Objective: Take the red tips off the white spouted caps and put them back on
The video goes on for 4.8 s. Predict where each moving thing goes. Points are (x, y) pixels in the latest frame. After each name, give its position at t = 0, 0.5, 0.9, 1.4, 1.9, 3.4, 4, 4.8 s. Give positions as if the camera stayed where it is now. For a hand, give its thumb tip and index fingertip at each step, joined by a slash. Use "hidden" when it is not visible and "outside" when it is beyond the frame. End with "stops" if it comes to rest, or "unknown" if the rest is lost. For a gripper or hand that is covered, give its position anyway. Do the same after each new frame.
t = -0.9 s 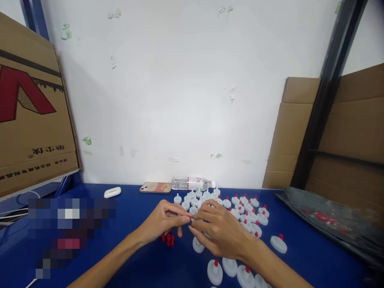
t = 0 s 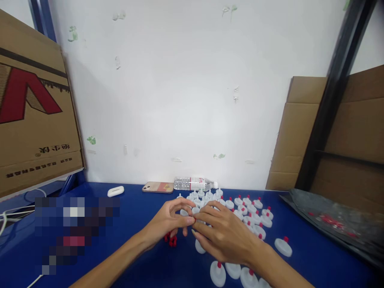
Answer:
white spouted cap: (196, 218) (206, 203) (213, 193) (221, 183) hidden hidden hidden hidden
white spouted cap: hidden hidden hidden hidden hidden (185, 200) (184, 200) (177, 209)
left hand: (196, 218)/(196, 209) (194, 223)/(201, 214) (190, 211)/(194, 218) (154, 194)/(146, 204) (156, 226)/(155, 220) (178, 201)/(185, 198) (181, 194)/(179, 201) (177, 204)/(176, 218)
right hand: (197, 233)/(194, 230) (194, 241)/(188, 232) (194, 237)/(183, 221) (221, 189)/(218, 178) (226, 196)/(225, 193) (191, 204)/(187, 204) (194, 200)/(191, 210) (176, 214)/(187, 222)

